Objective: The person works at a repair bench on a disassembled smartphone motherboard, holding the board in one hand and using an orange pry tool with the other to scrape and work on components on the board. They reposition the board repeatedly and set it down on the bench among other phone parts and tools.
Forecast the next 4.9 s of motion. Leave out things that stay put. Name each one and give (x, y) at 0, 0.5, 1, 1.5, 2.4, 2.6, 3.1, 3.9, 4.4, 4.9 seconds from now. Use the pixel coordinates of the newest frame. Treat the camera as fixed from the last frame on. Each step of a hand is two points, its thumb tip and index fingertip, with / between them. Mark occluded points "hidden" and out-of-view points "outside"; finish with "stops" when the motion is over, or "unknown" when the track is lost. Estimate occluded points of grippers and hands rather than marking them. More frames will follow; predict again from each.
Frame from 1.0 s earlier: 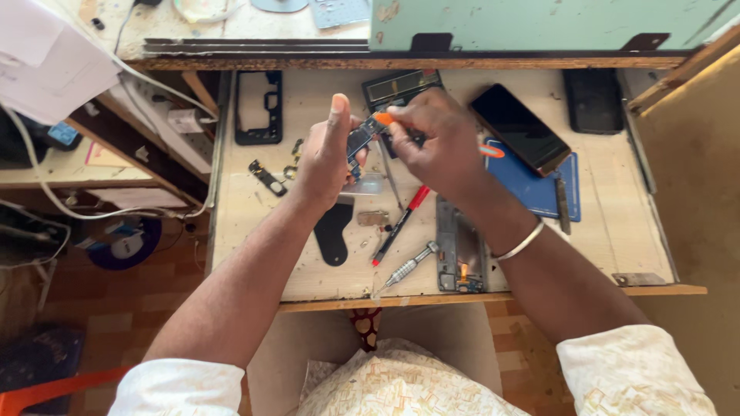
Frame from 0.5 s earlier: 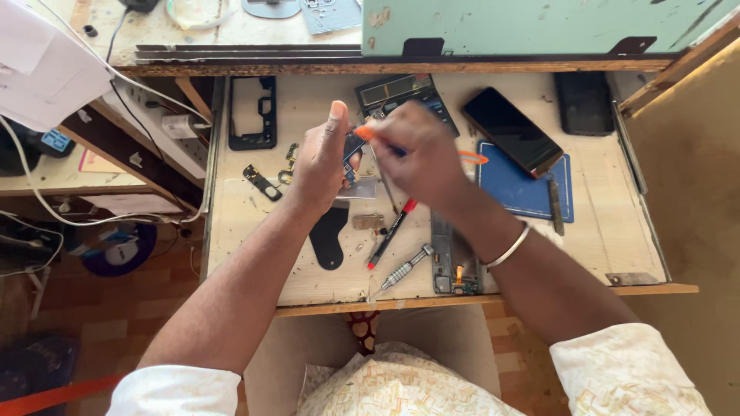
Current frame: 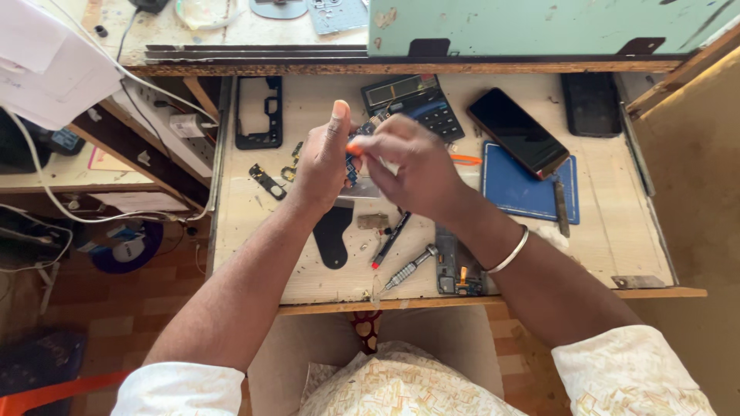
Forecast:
blue smartphone motherboard: (360, 134) (356, 134) (356, 141) (358, 137) (374, 131) (378, 117) (377, 119) (381, 116) (374, 120) (381, 120)
orange and white toothbrush-like tool: (414, 155) (412, 150) (426, 139) (431, 140) (433, 134) (420, 136) (430, 138) (417, 142) (431, 122) (417, 134)
left hand: (343, 88)/(371, 145) (331, 86)/(372, 137) (330, 87)/(379, 133) (335, 89)/(377, 127) (380, 139)/(382, 119) (380, 135)/(379, 116) (377, 141)/(373, 124) (383, 135)/(381, 115) (380, 134)/(380, 113) (378, 139)/(379, 123)
right hand: (359, 152)/(345, 139) (363, 144)/(345, 125) (372, 127)/(360, 110) (383, 136)/(370, 118) (391, 122)/(375, 100) (390, 134)/(368, 113) (398, 137)/(382, 116) (387, 132)/(364, 108) (389, 116)/(371, 96) (382, 130)/(359, 117)

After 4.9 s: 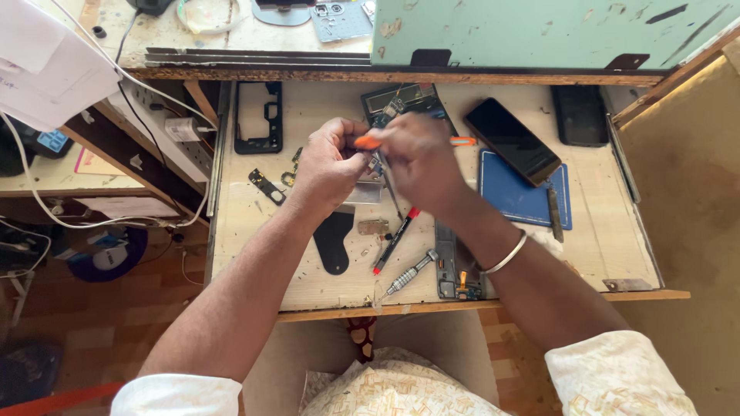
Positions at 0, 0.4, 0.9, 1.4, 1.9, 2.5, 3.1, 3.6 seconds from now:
blue smartphone motherboard: (379, 127) (379, 128) (378, 137) (366, 122) (347, 122) (354, 118) (357, 119) (374, 127)
orange and white toothbrush-like tool: (416, 141) (422, 130) (445, 107) (461, 111) (429, 122) (444, 107) (427, 109) (433, 109)
left hand: (377, 145)/(378, 129) (376, 145)/(378, 128) (378, 148)/(383, 128) (369, 141)/(366, 113) (375, 130)/(371, 120) (365, 118)/(373, 114) (362, 110)/(379, 117) (393, 152)/(396, 139)
right hand: (381, 137)/(360, 124) (393, 135)/(365, 119) (411, 116)/(378, 103) (427, 101)/(405, 88) (397, 134)/(370, 124) (413, 123)/(384, 113) (405, 133)/(372, 125) (410, 136)/(384, 123)

